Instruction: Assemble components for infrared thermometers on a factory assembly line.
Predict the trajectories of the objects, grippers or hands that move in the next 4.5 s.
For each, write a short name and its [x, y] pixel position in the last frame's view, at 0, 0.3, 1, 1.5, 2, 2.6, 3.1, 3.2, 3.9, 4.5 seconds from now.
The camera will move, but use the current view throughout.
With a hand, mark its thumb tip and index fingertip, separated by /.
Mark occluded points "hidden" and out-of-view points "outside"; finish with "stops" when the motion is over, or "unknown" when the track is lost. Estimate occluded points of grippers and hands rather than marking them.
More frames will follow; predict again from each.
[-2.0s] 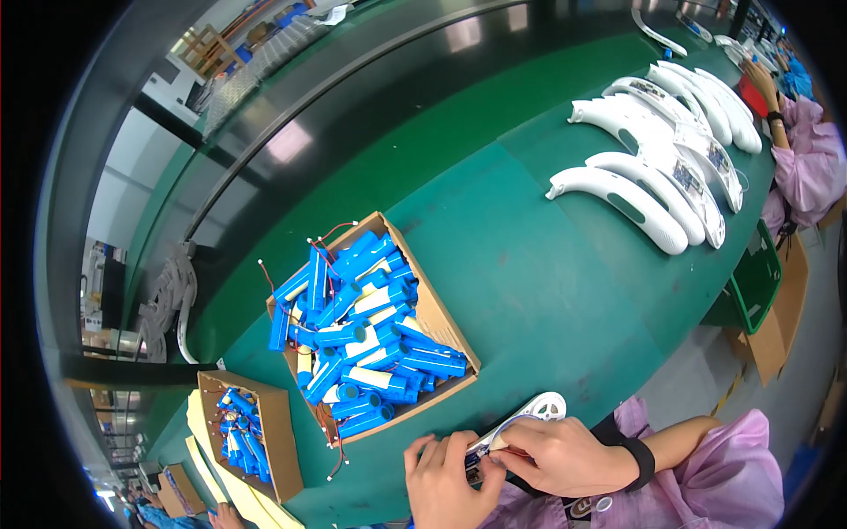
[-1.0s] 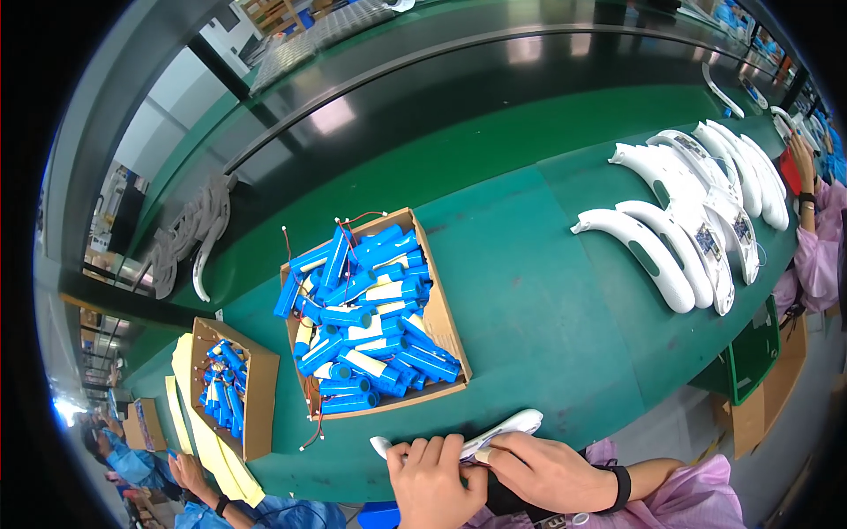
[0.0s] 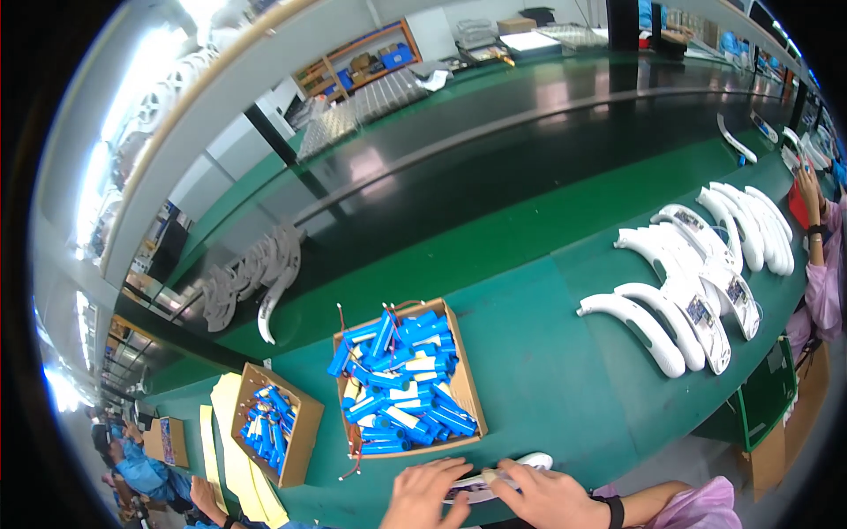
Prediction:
white thermometer shell with circuit board: [479, 487] [515, 483] [465, 223] [607, 183] stops
blue battery pack with wire: hidden hidden [471, 249] [420, 257] stops
white thermometer shell with circuit board: [271, 302] [271, 302] [284, 279] [413, 528] [457, 497] [470, 490] stops
left hand: [455, 496]/[456, 469] [299, 342]/[296, 333] [294, 313]/[259, 276] [418, 520]/[390, 467] [466, 517]/[446, 476] [466, 499]/[464, 497] [467, 507]/[466, 496] [465, 504]/[465, 492] stops
right hand: [513, 497]/[492, 472] [565, 487]/[555, 456] [482, 223]/[479, 221] [464, 503]/[455, 471] [493, 489]/[493, 478] [498, 507]/[491, 496] [491, 508]/[486, 495] [497, 503]/[493, 492] [504, 503]/[496, 490] [496, 506]/[498, 495]

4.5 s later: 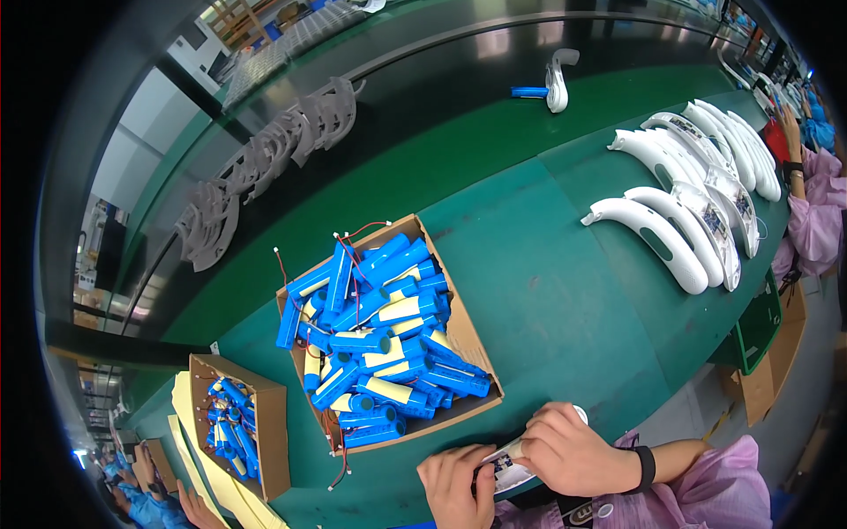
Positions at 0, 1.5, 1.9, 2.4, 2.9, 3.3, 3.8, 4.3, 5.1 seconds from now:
white thermometer shell with circuit board: [510, 466] [508, 463] [508, 451] [504, 459] [505, 448] [496, 474] [501, 454] stops
blue battery pack with wire: hidden hidden hidden hidden [367, 309] [587, 481] hidden hidden hidden
left hand: [487, 465]/[487, 450] [499, 465]/[494, 445] [506, 460]/[492, 447] [514, 470]/[497, 451] [500, 455]/[498, 431] [481, 474]/[472, 461] [495, 482]/[489, 472] [492, 477]/[476, 435] [515, 486]/[479, 434]
right hand: [523, 465]/[525, 452] [523, 461]/[520, 454] [555, 457]/[550, 446] [380, 268]/[390, 248] [394, 298]/[391, 291] [516, 452]/[501, 459] [527, 485]/[518, 473] [513, 462]/[522, 451] [511, 466]/[512, 451]

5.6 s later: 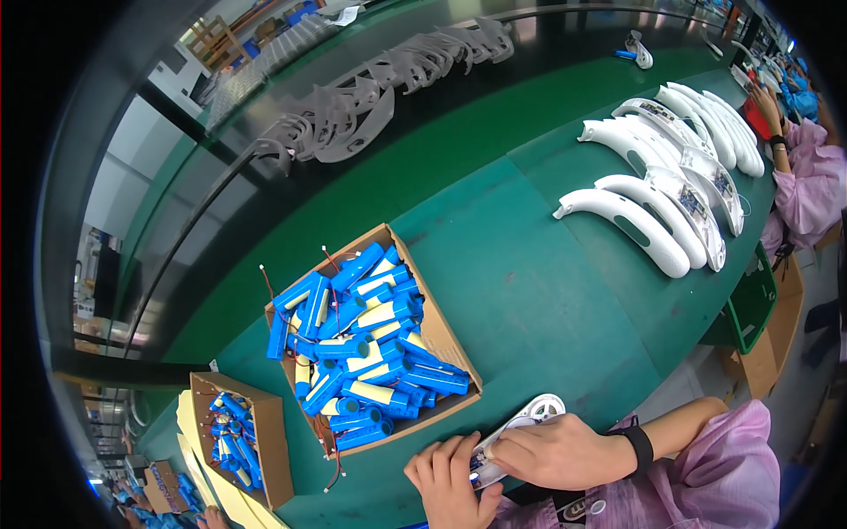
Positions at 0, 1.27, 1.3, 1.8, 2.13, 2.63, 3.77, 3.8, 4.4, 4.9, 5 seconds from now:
white thermometer shell with circuit board: [490, 458] [566, 418] [569, 418] hidden hidden hidden [484, 466] [480, 466] [463, 488] [473, 472] [474, 475]
blue battery pack with wire: hidden hidden hidden hidden hidden hidden [550, 429] [547, 429] [528, 463] [528, 470] [528, 471]
left hand: [504, 475]/[472, 435] [504, 450]/[479, 433] [505, 450]/[479, 433] [503, 451]/[477, 433] [506, 457]/[484, 439] [506, 447]/[489, 436] [474, 516]/[462, 490] [475, 514]/[462, 487] [476, 488]/[453, 456] [483, 497]/[470, 471] [483, 500]/[470, 473]
right hand: [514, 459]/[498, 447] [537, 471]/[517, 461] [539, 473]/[520, 464] [538, 455]/[508, 443] [538, 454]/[507, 443] [541, 451]/[510, 439] [528, 424]/[503, 394] [528, 423]/[504, 393] [526, 456]/[502, 433] [527, 477]/[497, 461] [525, 480]/[500, 464]

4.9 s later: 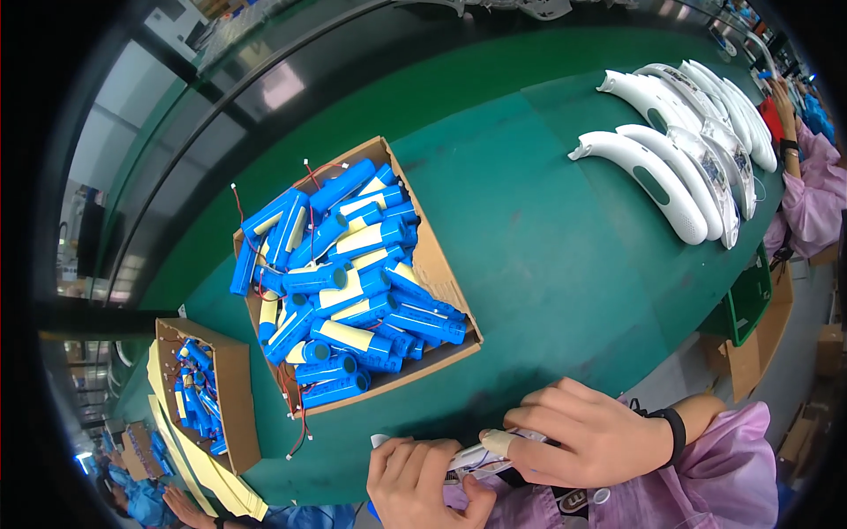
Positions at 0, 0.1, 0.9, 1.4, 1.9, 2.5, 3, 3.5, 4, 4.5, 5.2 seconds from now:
white thermometer shell with circuit board: [474, 458] [474, 462] [483, 469] [608, 1] [364, 14] outside stops
blue battery pack with wire: [546, 456] [545, 457] [539, 467] [747, 119] [350, 75] [362, 14] stops
white thermometer shell with circuit board: [650, 172] [650, 172] [650, 172] [650, 172] [650, 172] [633, 193] [573, 412] [480, 425] [488, 424] [486, 434] [486, 434]
blue battery pack with wire: hidden hidden hidden hidden hidden hidden hidden hidden [409, 326] [565, 381] hidden
left hand: [471, 479]/[457, 447] [470, 482]/[457, 451] [481, 482]/[460, 462] [448, 511]/[443, 499] [433, 509]/[422, 506] [469, 515]/[469, 507] [541, 490]/[528, 457] [479, 453]/[443, 407] [491, 455]/[458, 409] [474, 453]/[455, 439] [531, 517]/[528, 517]
right hand: [525, 458]/[493, 438] [523, 462]/[496, 443] [526, 481]/[498, 462] [606, 134]/[583, 121] [420, 108]/[419, 102] [660, 252]/[676, 215] [635, 411]/[641, 401] [495, 413]/[490, 394] [431, 349]/[410, 317] [573, 408]/[566, 360] [546, 524]/[518, 505]

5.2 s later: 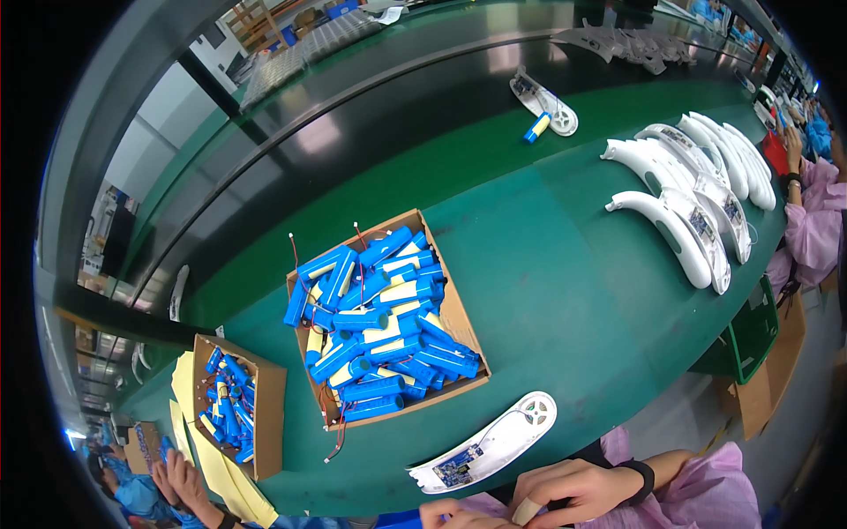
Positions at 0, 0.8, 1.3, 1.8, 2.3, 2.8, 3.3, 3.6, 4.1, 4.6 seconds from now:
white thermometer shell with circuit board: [487, 450] [484, 447] [483, 443] [481, 437] [485, 435] [484, 437] [481, 434] [481, 431] [474, 425] [483, 415]
left hand: [523, 526]/[519, 524] [476, 469]/[464, 438] [476, 471]/[463, 435] [476, 469]/[461, 433] [475, 470]/[459, 435] [475, 469]/[458, 436] [484, 473]/[455, 436] [489, 474]/[458, 434] [473, 458]/[454, 421] [477, 447]/[461, 435]
right hand: outside/[513, 517] [507, 457]/[517, 450] [506, 453]/[519, 446] [499, 456]/[513, 447] [501, 464]/[506, 452] [511, 460]/[506, 445] [505, 462]/[501, 446] [496, 470]/[495, 454] [500, 457]/[499, 441] [505, 458]/[488, 442]

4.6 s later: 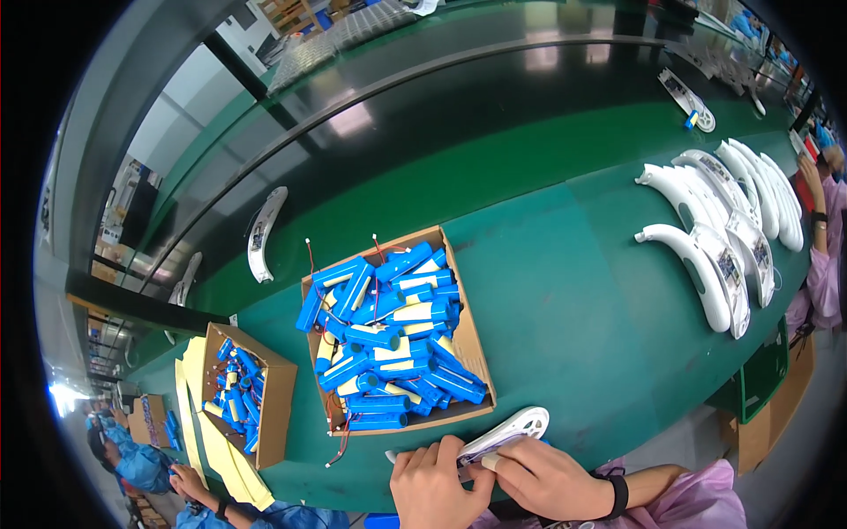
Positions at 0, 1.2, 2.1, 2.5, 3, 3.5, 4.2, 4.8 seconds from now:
white thermometer shell with circuit board: [483, 446] [556, 213] [511, 160] stops
blue battery pack with wire: hidden [638, 287] [436, 187] stops
white thermometer shell with circuit board: [262, 234] [300, 212] [493, 515] [499, 464] [493, 454] [499, 461] stops
blue battery pack with wire: hidden hidden hidden [443, 395] [511, 449] [552, 476] [537, 480] hidden
left hand: [475, 466]/[461, 451] [322, 230]/[280, 216] outside/[428, 492] [473, 493]/[463, 451] [486, 498]/[477, 501] [472, 472]/[461, 443] [470, 474]/[473, 448] [469, 474]/[469, 447]
right hand: [500, 478]/[486, 462] [609, 260]/[597, 248] [389, 303]/[375, 296] [456, 396]/[440, 378] [500, 507]/[501, 493] [514, 478]/[520, 470] [509, 470]/[520, 467] [505, 471]/[514, 470]

